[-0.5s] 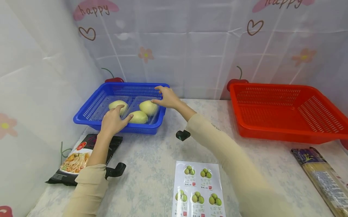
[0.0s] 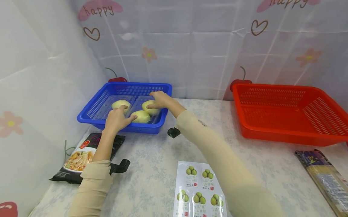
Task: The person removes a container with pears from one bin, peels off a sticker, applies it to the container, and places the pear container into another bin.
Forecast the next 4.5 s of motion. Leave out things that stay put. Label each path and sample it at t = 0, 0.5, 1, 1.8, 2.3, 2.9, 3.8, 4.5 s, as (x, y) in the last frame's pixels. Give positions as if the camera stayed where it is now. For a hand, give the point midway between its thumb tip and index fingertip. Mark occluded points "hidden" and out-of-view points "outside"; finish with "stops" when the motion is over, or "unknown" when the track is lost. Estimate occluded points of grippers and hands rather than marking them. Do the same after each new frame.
clear plastic container with two pears: (146, 112) (147, 112) (147, 110) (146, 110) (145, 108) (145, 106) (144, 104) (147, 88)
left hand: (133, 112) (135, 113) (139, 112) (140, 114) (139, 114) (138, 113) (138, 112) (134, 97)
right hand: (149, 101) (151, 99) (153, 99) (153, 96) (154, 96) (154, 94) (153, 93) (167, 82)

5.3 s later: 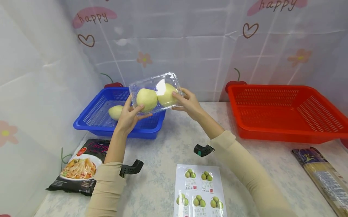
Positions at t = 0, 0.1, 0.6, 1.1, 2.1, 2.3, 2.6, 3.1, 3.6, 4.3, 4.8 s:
clear plastic container with two pears: (156, 95) (159, 95) (172, 96) (187, 100) (200, 118) (200, 121) (199, 125) (199, 132) (198, 138) (197, 142) (197, 142)
left hand: (139, 97) (141, 97) (153, 98) (166, 101) (180, 117) (180, 121) (181, 125) (181, 132) (180, 140) (180, 143) (179, 143)
right hand: (176, 91) (179, 92) (193, 97) (207, 102) (218, 123) (217, 126) (217, 129) (218, 135) (218, 141) (217, 144) (218, 145)

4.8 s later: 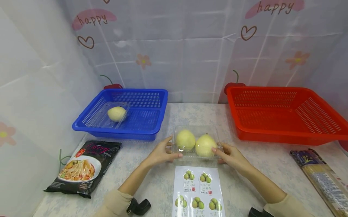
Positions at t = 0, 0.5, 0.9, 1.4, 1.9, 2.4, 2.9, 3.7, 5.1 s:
left hand: (178, 145) (179, 145) (195, 166) (199, 181) (196, 181) unknown
right hand: (216, 147) (221, 162) (217, 175) (209, 177) (204, 178) (205, 178) (207, 179) (207, 174) (205, 174)

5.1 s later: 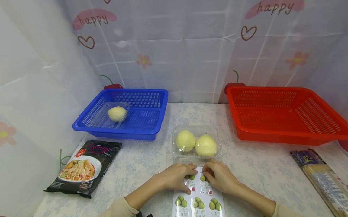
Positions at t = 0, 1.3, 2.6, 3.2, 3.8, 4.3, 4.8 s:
pear label sticker: (206, 184) (205, 184) (203, 184) (202, 184) (202, 185) (208, 179) (209, 164)
right hand: (205, 174) (206, 179) (206, 186) (208, 188) (209, 189) (213, 174) (212, 158)

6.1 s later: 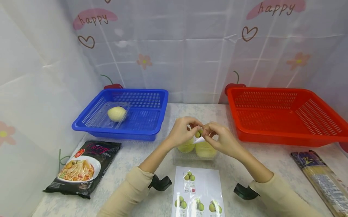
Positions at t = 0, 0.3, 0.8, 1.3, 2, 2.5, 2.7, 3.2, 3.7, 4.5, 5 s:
left hand: (202, 128) (201, 125) (201, 125) (199, 126) (199, 131) (200, 139) (199, 140) (199, 138) (199, 139) (196, 142) (195, 141)
right hand: (205, 136) (203, 135) (204, 133) (203, 136) (203, 138) (202, 139) (202, 140) (201, 139) (201, 138) (206, 145) (201, 148)

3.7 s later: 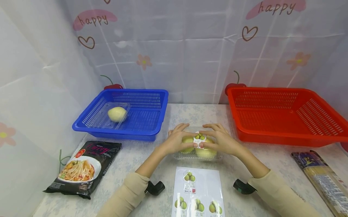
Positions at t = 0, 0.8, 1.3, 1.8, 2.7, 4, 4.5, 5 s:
left hand: (199, 140) (196, 143) (195, 141) (195, 141) (194, 140) (190, 135) stops
right hand: (201, 139) (206, 146) (201, 148) (199, 138) (206, 145) (216, 144) (223, 135) (217, 142)

